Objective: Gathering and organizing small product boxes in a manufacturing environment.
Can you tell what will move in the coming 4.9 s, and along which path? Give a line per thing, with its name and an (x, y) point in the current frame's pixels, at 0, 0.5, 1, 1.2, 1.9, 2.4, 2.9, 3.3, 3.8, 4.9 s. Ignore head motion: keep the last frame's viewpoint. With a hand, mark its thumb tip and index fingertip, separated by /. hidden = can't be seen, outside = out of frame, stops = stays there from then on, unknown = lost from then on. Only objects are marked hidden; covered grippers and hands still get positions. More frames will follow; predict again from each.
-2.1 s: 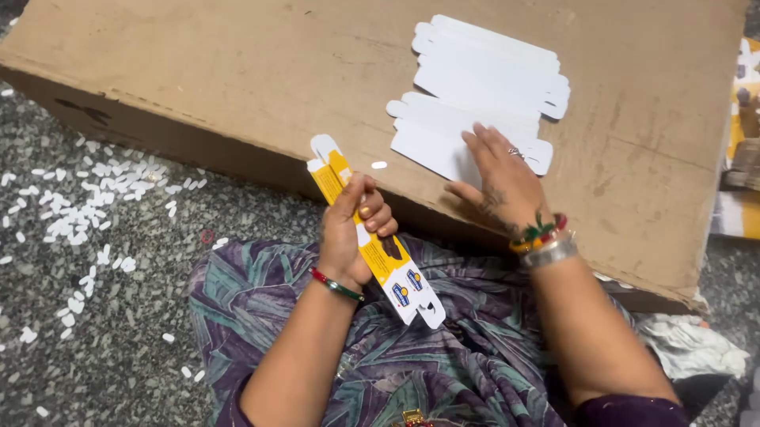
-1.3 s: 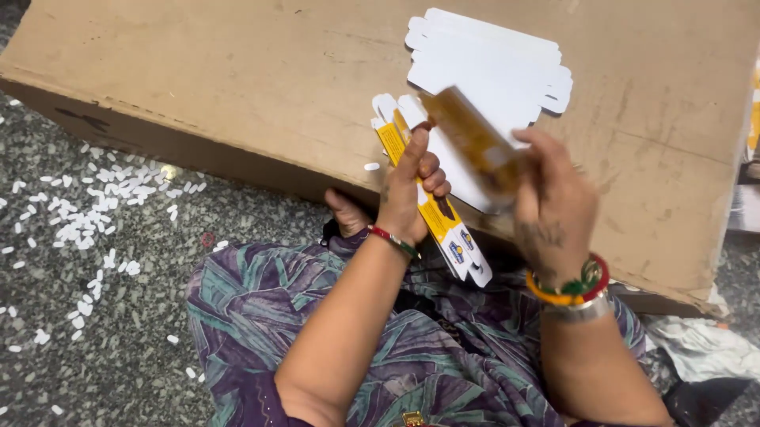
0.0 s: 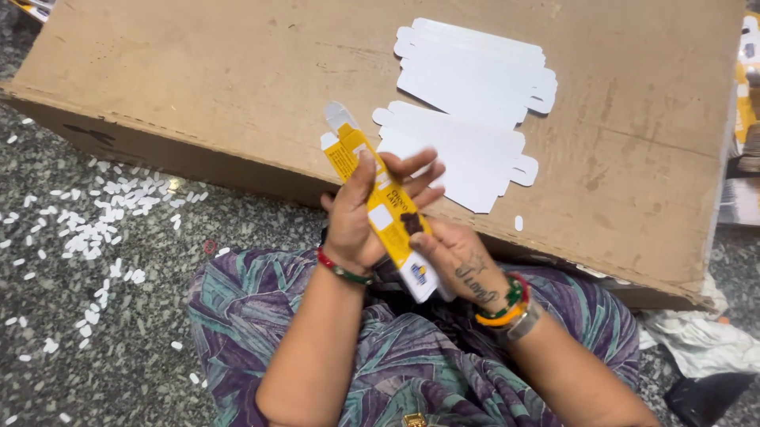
bundle of folded yellow cartons: (380, 213) (359, 228) (387, 207) (392, 214) (384, 207) (379, 207) (370, 212) (388, 217) (365, 233) (422, 187)
white and yellow carton blank: (454, 154) (448, 154) (411, 180) (395, 200) (392, 184) (394, 194) (369, 205) (391, 215) hidden hidden
white and yellow carton blank: hidden hidden (455, 150) (455, 150) (455, 150) (455, 150) (455, 150) (455, 150) (452, 152) (424, 179)
left hand: (359, 158)/(386, 169) (324, 166)/(341, 176) (393, 173)/(396, 162) (403, 179)/(400, 154) (409, 195)/(381, 147) (384, 170)/(390, 138) (380, 178)/(384, 171) (370, 173)/(409, 189) (341, 178)/(352, 197) (448, 156)/(434, 132)
right hand: (414, 240)/(406, 247) (438, 192)/(447, 160) (464, 191)/(458, 161) (429, 206)/(420, 179) (444, 210)/(434, 195) (415, 220)/(444, 171) (411, 245)/(400, 221) (429, 252)/(410, 246) (453, 186)/(458, 155) (452, 194)/(445, 168)

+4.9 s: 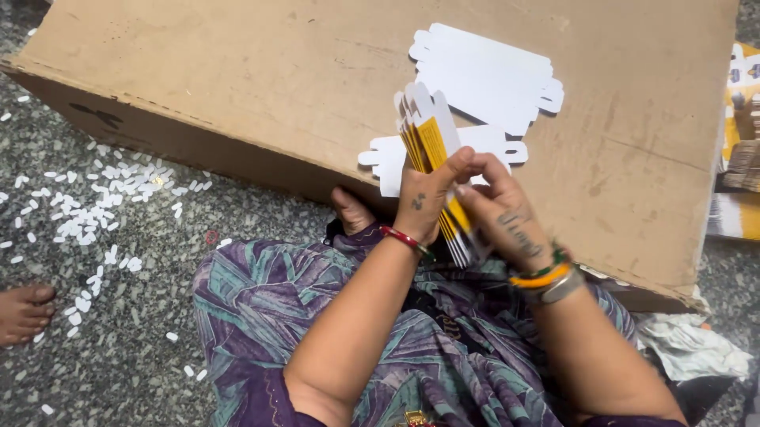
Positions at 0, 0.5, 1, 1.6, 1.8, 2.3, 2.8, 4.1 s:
bundle of folded yellow cartons: (435, 184) (415, 189) (399, 209) (389, 212) (406, 208) (417, 193) (409, 191) (373, 212)
white and yellow carton blank: (451, 166) (425, 176) (407, 200) hidden hidden hidden hidden hidden
white and yellow carton blank: hidden (453, 157) (453, 157) (442, 150) (445, 156) (436, 160) (425, 174) hidden
left hand: (463, 153)/(448, 131) (414, 149)/(432, 144) (392, 157)/(419, 171) (368, 155)/(378, 168) (387, 152)/(394, 162) (410, 146)/(412, 149) (414, 158)/(407, 135) (337, 154)/(351, 169)
right hand: (463, 191)/(457, 166) (448, 202)/(451, 187) (431, 240)/(419, 247) (453, 186)/(443, 168) (457, 180)/(451, 169) (487, 158)/(473, 134) (438, 196)/(439, 161) (455, 199)/(452, 157)

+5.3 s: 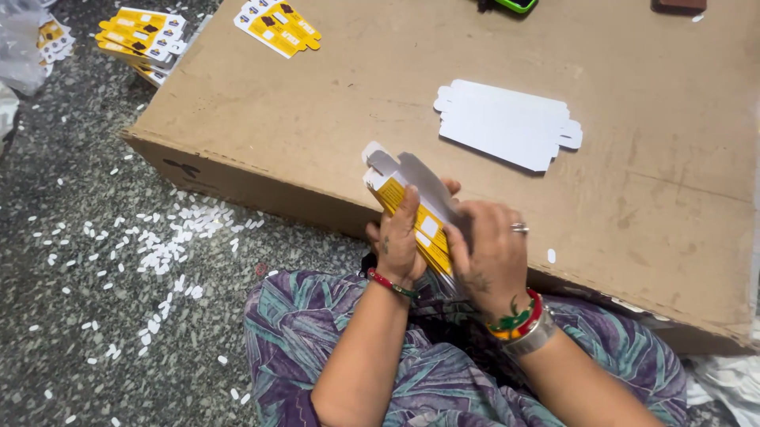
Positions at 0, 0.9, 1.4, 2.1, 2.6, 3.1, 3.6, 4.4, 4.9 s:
bundle of folded yellow cartons: (413, 225) (427, 237) (428, 240) (416, 257) (445, 239) (437, 223) (420, 221) (420, 251) (417, 244)
white and yellow carton blank: (427, 211) (432, 227) (435, 232) hidden hidden hidden hidden hidden hidden
white and yellow carton blank: (505, 125) (505, 125) (505, 125) (523, 131) (503, 143) (444, 202) (417, 208) (419, 239) hidden
left hand: (411, 187)/(431, 174) (418, 179)/(437, 196) (408, 184)/(437, 194) (385, 204)/(397, 215) (421, 185)/(427, 197) (444, 190)/(444, 180) (418, 187)/(430, 176) (402, 200)/(419, 210) (393, 195)/(402, 201)
right hand: (446, 230)/(461, 206) (456, 251)/(436, 262) (458, 247)/(449, 250) (507, 184)/(528, 147) (525, 154)/(517, 145) (461, 229)/(456, 203) (437, 241)/(452, 217) (453, 262)/(452, 270) (491, 180)/(487, 170)

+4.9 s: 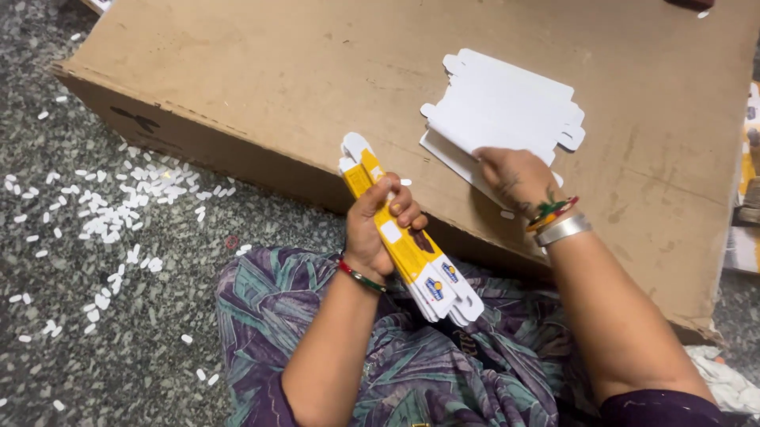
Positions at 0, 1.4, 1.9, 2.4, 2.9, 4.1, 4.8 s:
bundle of folded yellow cartons: (406, 235) (442, 207) (431, 209) (437, 226) (432, 234) (451, 206) (436, 197)
white and yellow carton blank: (487, 140) (463, 188) (461, 201) (484, 210) hidden hidden hidden
white and yellow carton blank: hidden (489, 175) (489, 175) (489, 175) (489, 175) (474, 175) (436, 183)
left hand: (382, 179)/(392, 186) (462, 176)/(456, 158) (438, 175)/(453, 167) (450, 182)/(456, 173) (408, 179)/(419, 187) (450, 165)/(446, 154) (437, 163)/(445, 153)
right hand: (482, 168)/(478, 156) (476, 210)/(468, 183) (455, 224)/(470, 200) (471, 236)/(444, 242) (467, 216)/(465, 197) (524, 197)/(522, 173) (461, 228)/(463, 206)

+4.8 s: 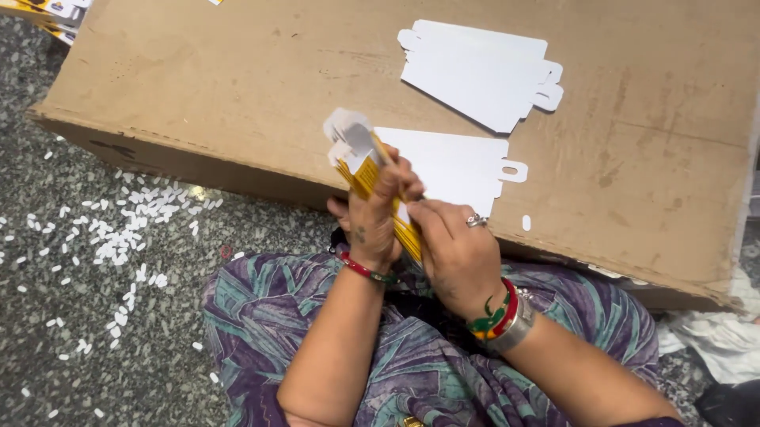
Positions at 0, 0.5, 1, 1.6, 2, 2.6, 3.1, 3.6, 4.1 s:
bundle of folded yellow cartons: (382, 202) (396, 223) (391, 242) (352, 254) (381, 230) (370, 227) (352, 243) (371, 235) (364, 245)
white and yellow carton blank: (389, 184) (403, 212) (399, 231) hidden hidden hidden hidden hidden hidden
white and yellow carton blank: (445, 166) (445, 166) (445, 166) (437, 164) (401, 171) (374, 208) (353, 233) (372, 230) hidden
left hand: (375, 168)/(388, 154) (396, 186)/(416, 157) (358, 176)/(391, 188) (334, 212)/(340, 211) (374, 198)/(375, 187) (384, 211)/(367, 176) (360, 214)/(354, 198) (345, 206)/(372, 183) (329, 202)/(352, 202)
right hand: (417, 229)/(413, 207) (431, 247)/(416, 242) (422, 262)/(404, 258) (437, 198)/(435, 153) (454, 163)/(441, 142) (397, 231)/(409, 193) (416, 262)/(412, 236) (420, 277)/(419, 274) (436, 248)/(426, 242)

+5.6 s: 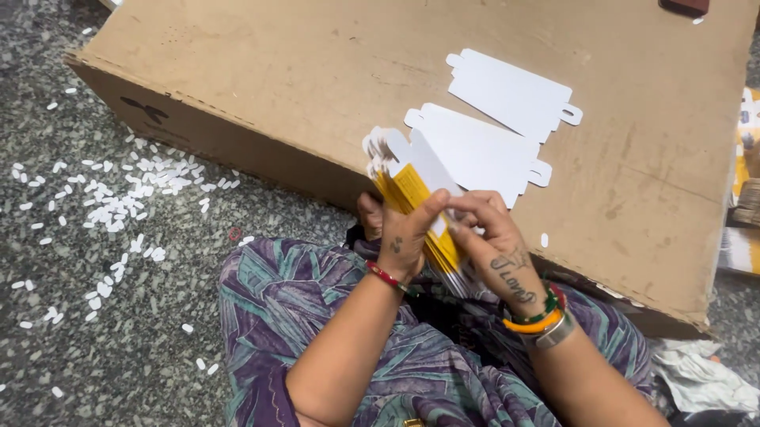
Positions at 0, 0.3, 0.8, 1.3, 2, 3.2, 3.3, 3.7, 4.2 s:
bundle of folded yellow cartons: (422, 219) (409, 216) (391, 228) (413, 242) (418, 222) (417, 238) (415, 228) (415, 221) (405, 251)
white and yellow carton blank: (437, 196) (429, 198) (399, 218) hidden hidden hidden hidden hidden hidden
white and yellow carton blank: (477, 152) (477, 152) (477, 152) (479, 148) (439, 203) (424, 232) (422, 223) hidden hidden
left hand: (442, 198)/(427, 168) (424, 187)/(415, 153) (409, 196)/(400, 179) (400, 206)/(405, 183) (442, 211)/(411, 180) (419, 211)/(425, 181) (424, 193)/(408, 165) (380, 163)/(405, 168) (403, 233)/(425, 200)
right hand: (458, 227)/(449, 201) (442, 235)/(469, 186) (438, 254)/(426, 229) (482, 165)/(478, 157) (452, 227)/(443, 208) (444, 264)/(430, 257) (440, 257)/(445, 260) (416, 279)/(444, 284) (428, 274)/(414, 267)

